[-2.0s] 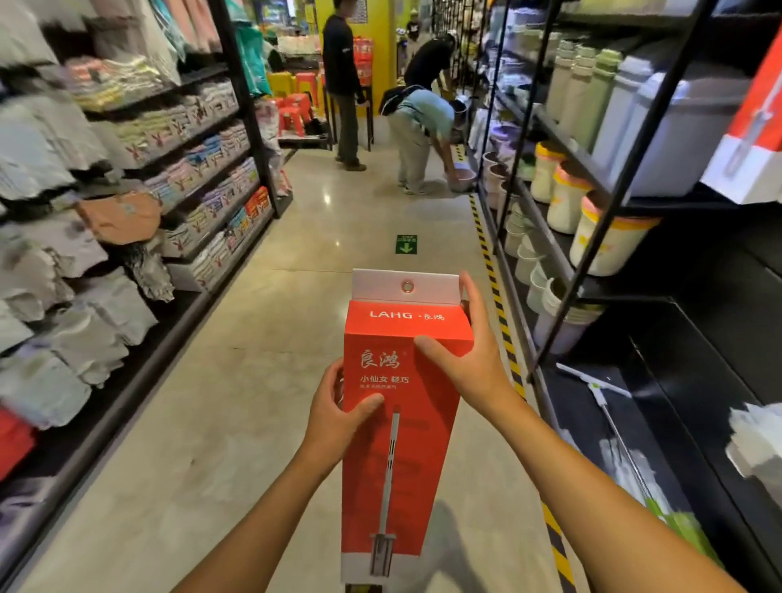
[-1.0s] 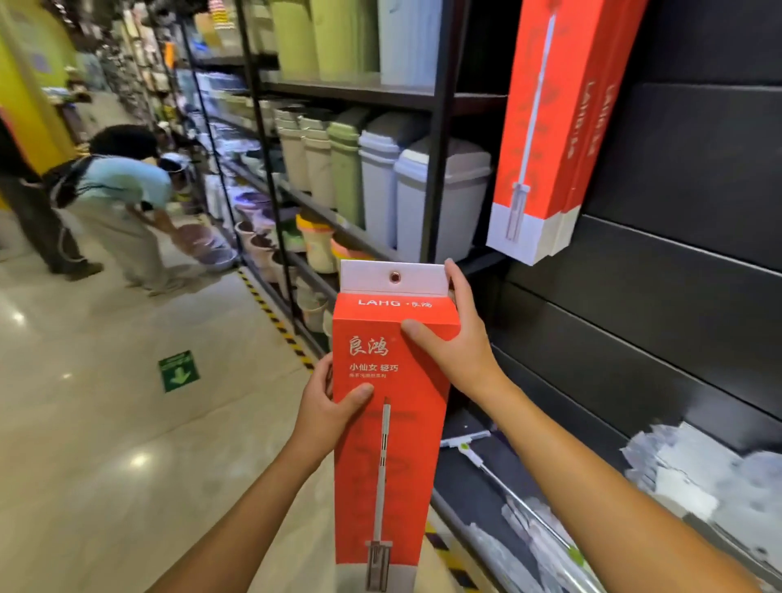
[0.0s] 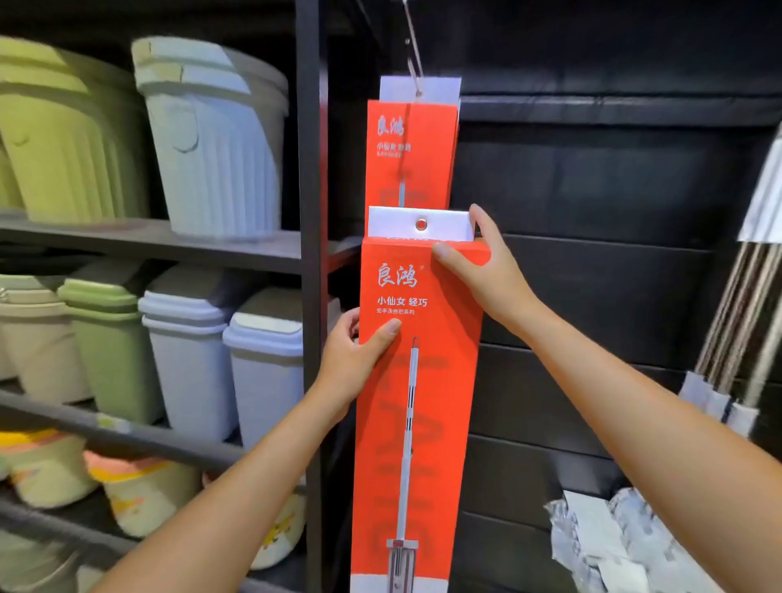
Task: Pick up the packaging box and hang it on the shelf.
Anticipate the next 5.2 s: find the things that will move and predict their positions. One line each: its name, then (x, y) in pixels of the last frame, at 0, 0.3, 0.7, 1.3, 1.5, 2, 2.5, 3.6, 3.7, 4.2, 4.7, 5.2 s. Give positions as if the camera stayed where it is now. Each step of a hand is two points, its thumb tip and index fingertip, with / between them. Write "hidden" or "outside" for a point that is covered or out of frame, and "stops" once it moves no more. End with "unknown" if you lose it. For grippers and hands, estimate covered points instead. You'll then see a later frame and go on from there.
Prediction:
red mop packaging box: (413, 410) (410, 344) (410, 270) (405, 233) (404, 232) (404, 235) (402, 237) (399, 260) (403, 258) (405, 247) hidden hidden
left hand: (399, 320)/(379, 312) (393, 238)/(378, 242) (387, 158)/(383, 170) (381, 120)/(382, 133) (380, 120)/(381, 136) (385, 141)/(383, 152) (389, 143)/(386, 157) (397, 235)/(372, 195) (399, 265)/(379, 224) (509, 465)/(501, 414) outside unknown
right hand: (431, 246)/(469, 205) (426, 159)/(448, 127) (422, 60)/(458, 42) (413, 33)/(457, 17) (410, 45)/(444, 44) (414, 76)/(446, 76) (418, 88)/(453, 85) (425, 196)/(472, 154) (434, 237)/(478, 196) (563, 482)/(595, 437) outside unknown

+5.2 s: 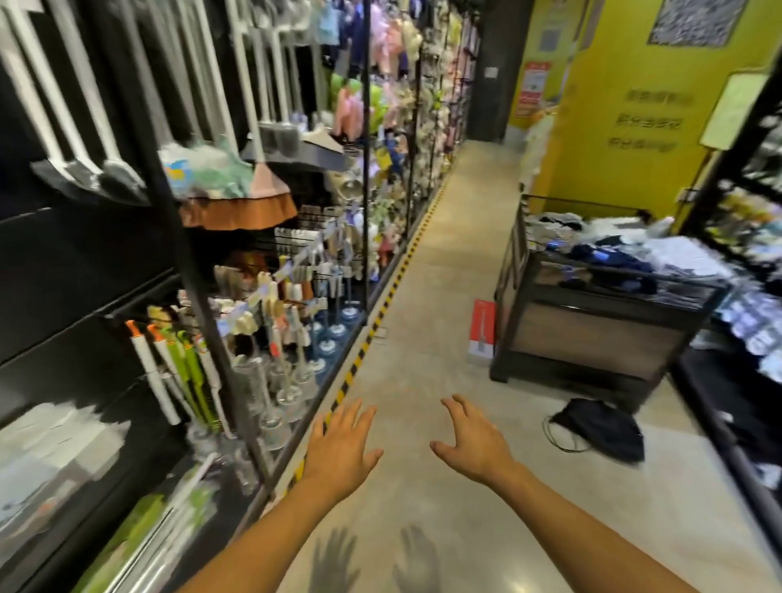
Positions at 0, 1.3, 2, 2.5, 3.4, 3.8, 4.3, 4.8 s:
red mop packaging box: (483, 330) (483, 330) (483, 330) (481, 329) (462, 347) (463, 356) (461, 347) (463, 297)
left hand: (384, 444)/(373, 400) (447, 269)/(445, 256) (456, 287)/(456, 279) (459, 319)/(459, 311) (454, 330)/(447, 331) (455, 336)/(457, 351) (460, 325)/(455, 334) (463, 281)/(454, 289)
right hand: (430, 443)/(445, 397) (475, 262)/(485, 253) (471, 293)/(477, 290) (467, 343)/(483, 342) (454, 349)/(473, 355) (470, 336)/(475, 347) (474, 331)/(471, 337) (478, 286)/(474, 291)

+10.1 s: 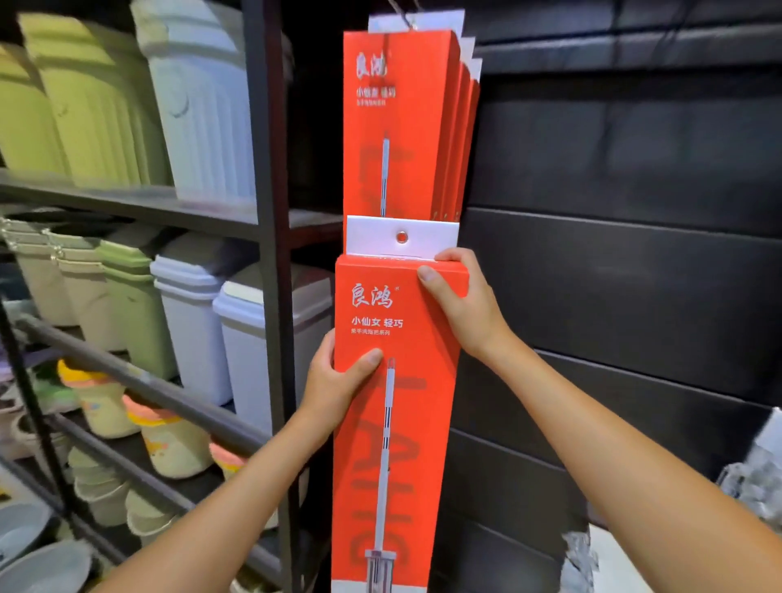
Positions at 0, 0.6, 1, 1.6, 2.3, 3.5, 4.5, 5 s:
red mop packaging box: (391, 422) (370, 252) (367, 197) (367, 187) (361, 203) (368, 208) (363, 213) (359, 218)
left hand: (378, 347)/(363, 326) (356, 153)/(350, 152) (345, 93)/(346, 94) (340, 91)/(344, 88) (339, 105)/(344, 102) (340, 110)/(352, 126) (338, 114)/(349, 139) (339, 113)/(352, 138)
right hand: (422, 266)/(435, 257) (395, 23)/(428, 20) outside outside outside (450, 110)/(457, 141) (447, 164)/(459, 182) (443, 184)/(453, 203)

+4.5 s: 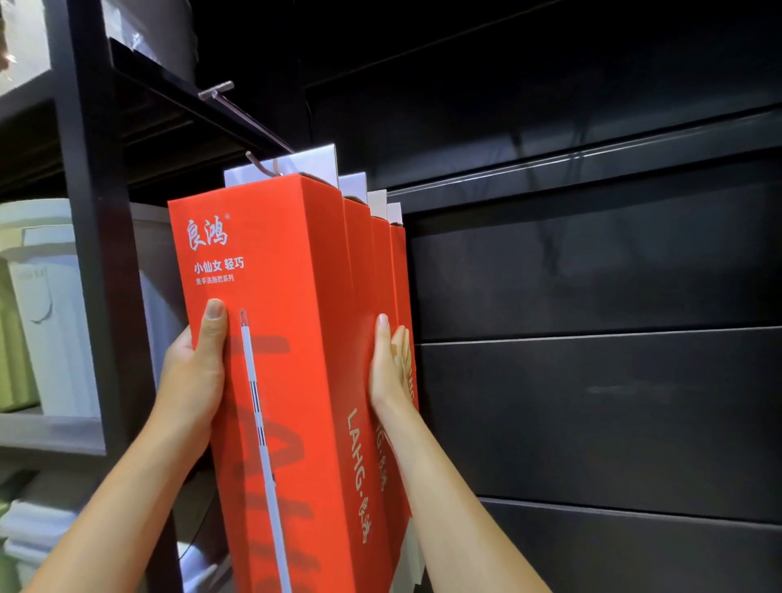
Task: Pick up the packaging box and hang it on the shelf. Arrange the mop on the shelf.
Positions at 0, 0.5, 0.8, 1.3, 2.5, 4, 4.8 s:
red mop packaging box: (281, 403) (275, 416) (279, 420) (283, 414) (278, 413) (246, 432) (334, 470)
left hand: (215, 301)/(249, 316) (215, 301)/(250, 316) (213, 308)/(255, 324) (214, 311)/(259, 327) (225, 368)/(278, 389) (259, 489)/(192, 424) outside
right hand: (381, 316)/(403, 325) (380, 343)/(401, 350) (382, 356)/(402, 358) (387, 374)/(404, 370) (374, 456)/(402, 430) (380, 488)/(408, 456) outside

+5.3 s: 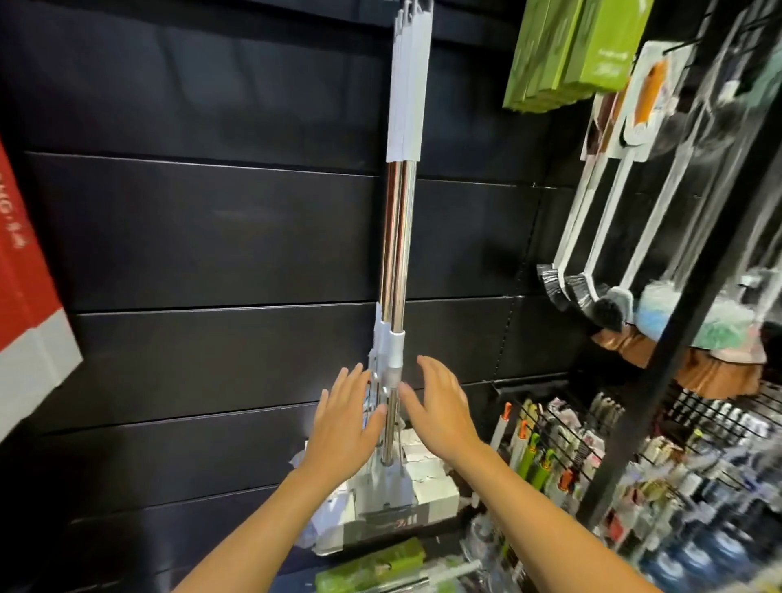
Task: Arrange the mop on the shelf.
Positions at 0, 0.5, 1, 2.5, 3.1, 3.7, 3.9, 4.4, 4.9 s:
bunch of white mops with steel handles: (391, 330) (394, 319) (390, 325) (388, 410) (386, 402) (392, 408) (391, 412) (388, 411) (381, 412)
left hand: (383, 395)/(369, 362) (378, 323)/(398, 327) (375, 300)/(384, 315) (307, 484)/(291, 493) (302, 470)/(284, 477) (304, 454)/(294, 462) (301, 456)/(301, 457) (302, 498)/(307, 508) (313, 503)/(299, 504)
right hand: (402, 375)/(419, 352) (403, 319)/(380, 332) (401, 303)/(377, 311) (431, 451)/(444, 460) (427, 442)/(437, 445) (408, 425)/(414, 428) (410, 425)/(416, 432) (430, 465)/(436, 472) (420, 480)/(427, 480)

